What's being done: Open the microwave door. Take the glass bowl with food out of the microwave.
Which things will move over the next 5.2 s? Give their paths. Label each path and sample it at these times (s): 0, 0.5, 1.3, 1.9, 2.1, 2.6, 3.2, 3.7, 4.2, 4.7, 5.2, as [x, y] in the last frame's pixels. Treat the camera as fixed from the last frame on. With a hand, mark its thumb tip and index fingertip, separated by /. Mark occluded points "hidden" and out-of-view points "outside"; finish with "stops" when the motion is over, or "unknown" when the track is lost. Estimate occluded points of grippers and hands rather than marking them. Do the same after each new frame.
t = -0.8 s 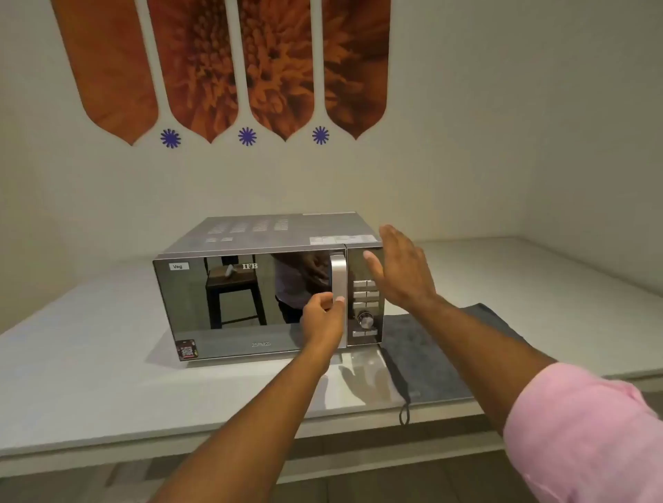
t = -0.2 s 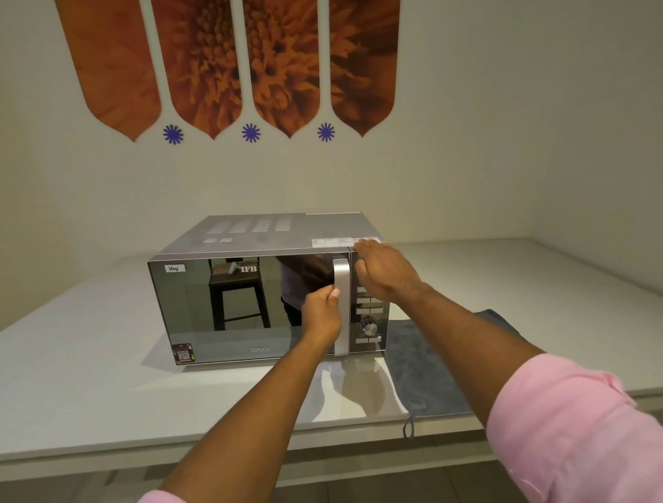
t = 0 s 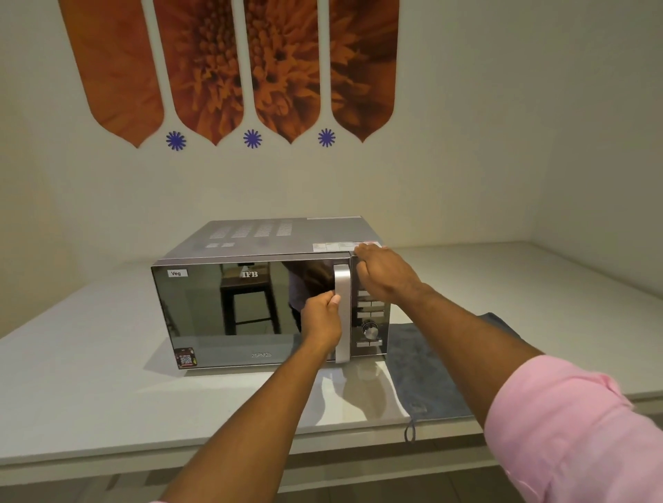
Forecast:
mirrored microwave door with silver handle: [254, 313] [245, 332] [181, 402] [126, 408] [84, 388] stops
glass bowl with orange food: hidden hidden [270, 301] [270, 301] [270, 301] [270, 301] [270, 301] [269, 300] [271, 303] [294, 329] [378, 351]
left hand: [333, 296]/[342, 309] [300, 278]/[299, 276] [227, 304]/[176, 367] [145, 312]/[85, 303] [189, 309]/[125, 292] [249, 308]/[237, 303] [248, 295]/[251, 294] [250, 291]/[257, 291] [250, 297]/[255, 292] [266, 317]/[284, 317] [349, 341]/[375, 339]
right hand: [363, 261]/[360, 263] [361, 265]/[357, 261] [357, 268]/[356, 255] [355, 274]/[357, 262] [353, 277]/[354, 258] [304, 304]/[303, 282] [288, 284]/[286, 289] [282, 284]/[280, 286] [294, 288]/[285, 295] [313, 317]/[303, 318] [398, 343]/[397, 327]

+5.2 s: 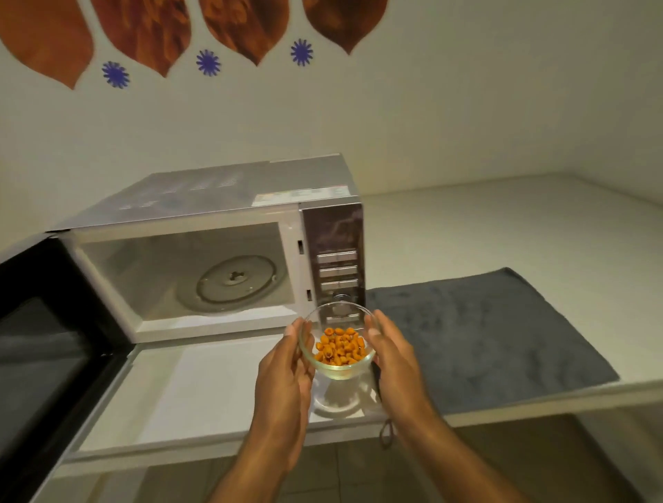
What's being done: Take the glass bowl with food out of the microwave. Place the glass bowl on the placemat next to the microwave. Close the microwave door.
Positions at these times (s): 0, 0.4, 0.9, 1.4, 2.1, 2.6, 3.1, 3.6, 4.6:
mirrored microwave door with silver handle: [31, 353] [31, 353] [31, 353] [31, 353] [31, 353] [29, 405] [67, 386] [195, 325] [221, 283]
glass bowl with orange food: [340, 341] [447, 330] [473, 319] [479, 324] stops
left hand: [297, 330]/[331, 327] [406, 307]/[417, 307] [434, 292]/[443, 298] [440, 304]/[431, 285] [222, 241]/[219, 214] outside outside [76, 245]/[70, 278] [135, 249]/[142, 238]
right hand: [369, 327]/[373, 303] [478, 323]/[483, 309] [502, 311]/[499, 305] [531, 300]/[561, 282] [290, 212]/[316, 158] [283, 237]/[302, 205] [282, 228]/[302, 209] [288, 196]/[295, 202] [299, 207]/[306, 210]

